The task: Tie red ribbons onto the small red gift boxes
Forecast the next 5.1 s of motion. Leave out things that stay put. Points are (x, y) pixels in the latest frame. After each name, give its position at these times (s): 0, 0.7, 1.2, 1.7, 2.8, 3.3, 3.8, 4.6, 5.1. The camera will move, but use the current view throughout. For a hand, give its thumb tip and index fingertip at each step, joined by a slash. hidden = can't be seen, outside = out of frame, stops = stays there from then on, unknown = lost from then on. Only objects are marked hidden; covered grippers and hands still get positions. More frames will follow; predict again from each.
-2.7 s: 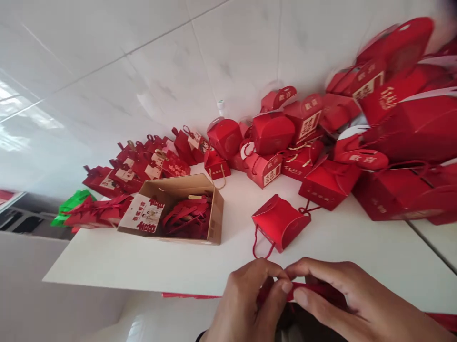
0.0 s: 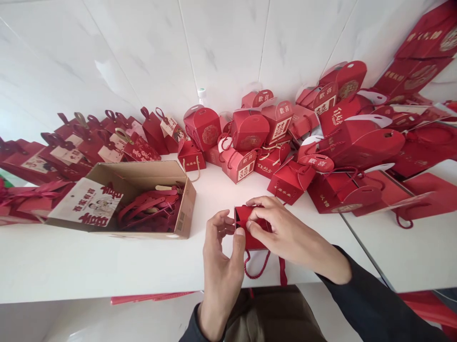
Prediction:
small red gift box with cord handles: (251, 229) (250, 229) (250, 228) (260, 228) (261, 226) (268, 232) (267, 231) (275, 231) (276, 232)
red satin ribbon: (281, 260) (248, 223) (233, 221) (246, 224) (265, 222) (268, 227) (279, 227) (256, 194) (274, 220)
left hand: (236, 226)/(230, 213) (236, 227)/(228, 214) (220, 217)/(222, 222) (177, 252)/(175, 256) (242, 213)/(242, 210) (246, 216)/(241, 213) (263, 218)/(269, 224) (263, 210)/(260, 235) (269, 217)/(269, 217)
right hand: (249, 221)/(252, 229) (245, 220)/(248, 229) (245, 225)/(240, 213) (279, 228)/(277, 208) (282, 231)/(282, 237) (286, 224)/(286, 235) (282, 217)/(287, 238) (273, 205)/(251, 191) (283, 219)/(279, 229)

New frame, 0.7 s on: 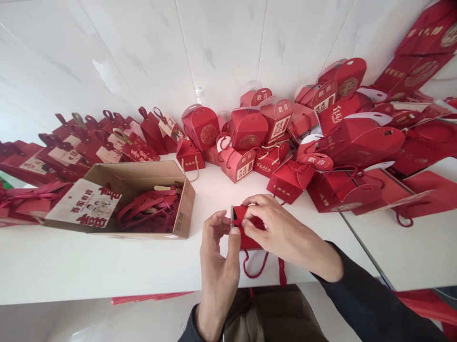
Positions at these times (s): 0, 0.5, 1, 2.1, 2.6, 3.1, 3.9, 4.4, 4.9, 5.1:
small red gift box with cord handles: (248, 229) (248, 228) (259, 228) (259, 226) (267, 232) (265, 231) (273, 232) (274, 232) (271, 235) (271, 235)
red satin ribbon: (246, 223) (231, 221) (244, 224) (263, 222) (266, 227) (277, 227) (254, 194) (272, 220) (262, 222) (263, 222)
left hand: (234, 227)/(226, 214) (218, 217)/(220, 222) (175, 253)/(173, 257) (240, 213)/(240, 210) (244, 217)/(239, 213) (261, 218)/(268, 224) (261, 210)/(258, 235) (267, 217)/(267, 217) (256, 220)/(264, 217) (257, 220)/(261, 218)
right hand: (244, 220)/(247, 229) (243, 225)/(239, 213) (277, 228)/(276, 208) (280, 231)/(281, 236) (284, 224)/(284, 235) (281, 217)/(285, 238) (272, 205)/(249, 191) (281, 219)/(277, 229) (267, 216)/(259, 217) (267, 219)/(257, 216)

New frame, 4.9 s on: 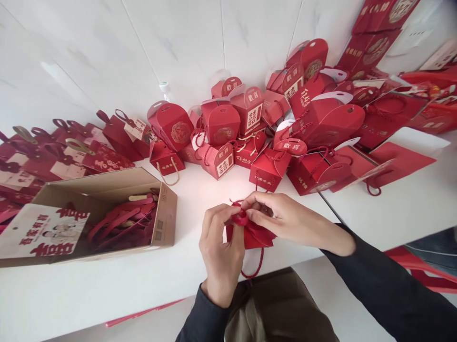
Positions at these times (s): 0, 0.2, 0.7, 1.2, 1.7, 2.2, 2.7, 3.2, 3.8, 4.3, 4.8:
small red gift box with cord handles: (251, 230) (251, 229) (253, 230) (250, 225) (253, 225) (258, 227) (257, 223) (258, 223) (255, 226) (263, 223) (260, 231)
red satin ribbon: (242, 218) (243, 217) (244, 213) (246, 213) (243, 223) (242, 225) (235, 237) (249, 222) (247, 223) (259, 218) (260, 221)
left hand: (236, 216)/(242, 212) (238, 216)/(239, 214) (238, 217)/(238, 216) (241, 220)/(240, 224) (231, 221)/(226, 231) (201, 223)/(215, 225) (213, 228)/(225, 219) (206, 224)/(222, 229) (197, 225)/(215, 232) (218, 209)/(229, 197) (238, 207)/(250, 210)
right hand: (246, 211)/(239, 212) (246, 214)/(236, 212) (248, 213)/(234, 199) (252, 207)/(258, 209) (263, 208)/(283, 219) (269, 197)/(286, 212) (268, 212)/(276, 221) (277, 216)/(282, 220) (276, 214)/(286, 223) (276, 201)/(294, 216) (268, 207)/(254, 196)

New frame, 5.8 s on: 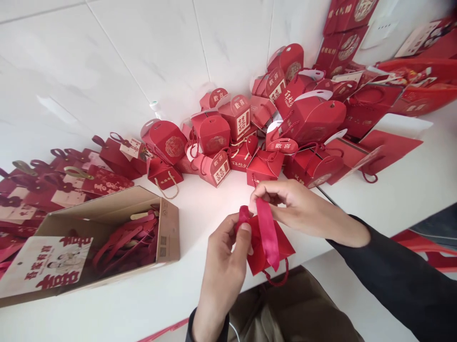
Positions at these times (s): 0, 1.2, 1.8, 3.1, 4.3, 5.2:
red satin ribbon: (264, 223) (250, 216) (255, 223) (255, 216) (246, 224) (259, 221)
left hand: (252, 222)/(255, 229) (245, 218)/(260, 223) (261, 225)/(267, 227) (235, 225)/(237, 235) (247, 233)/(237, 223) (246, 233)/(244, 235)
right hand: (247, 210)/(251, 216) (266, 224)/(264, 224) (266, 222)/(259, 218) (272, 212)/(275, 220) (260, 233)/(247, 234) (286, 225)/(289, 226)

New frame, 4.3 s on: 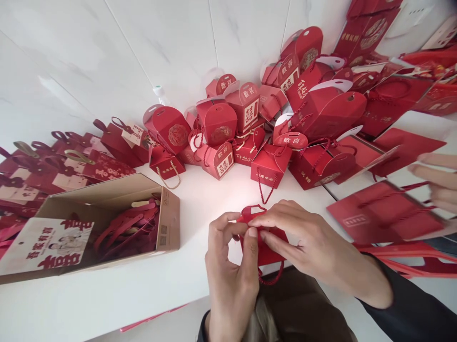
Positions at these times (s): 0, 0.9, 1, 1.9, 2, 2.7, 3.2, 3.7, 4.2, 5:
red satin ribbon: (250, 219) (264, 216) (265, 216) (265, 220) (264, 228) (263, 227) (255, 221) (258, 225) (257, 221) (268, 222)
left hand: (251, 227)/(241, 217) (250, 228)/(247, 229) (249, 226)/(247, 229) (244, 224)/(242, 225) (244, 224)/(242, 225) (249, 223)/(250, 222) (256, 222)/(267, 220) (265, 223)/(271, 242) (261, 219)/(267, 251) (253, 214)/(259, 241)
right hand: (264, 228)/(251, 229) (292, 222)/(294, 223) (293, 223)/(296, 225) (290, 233)/(300, 249) (290, 231)/(302, 248) (295, 228)/(278, 228) (267, 225)/(261, 228) (267, 216)/(256, 219) (267, 217)/(260, 209) (281, 223)/(273, 219)

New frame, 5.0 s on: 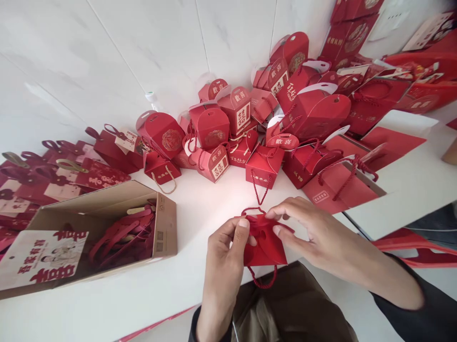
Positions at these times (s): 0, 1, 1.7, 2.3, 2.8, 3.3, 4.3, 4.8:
left hand: (247, 217)/(253, 242) (260, 227)/(265, 222) (252, 218)/(267, 232) (263, 233)/(265, 222) (252, 235)/(257, 230) (249, 235)/(248, 232) (252, 242)/(252, 233) (248, 242)/(251, 242)
right hand: (275, 224)/(267, 220) (263, 223)/(260, 218) (267, 222)/(268, 228) (269, 234)/(265, 226) (266, 224)/(255, 223) (267, 227)/(266, 233) (273, 221)/(272, 223) (274, 221)/(270, 217)

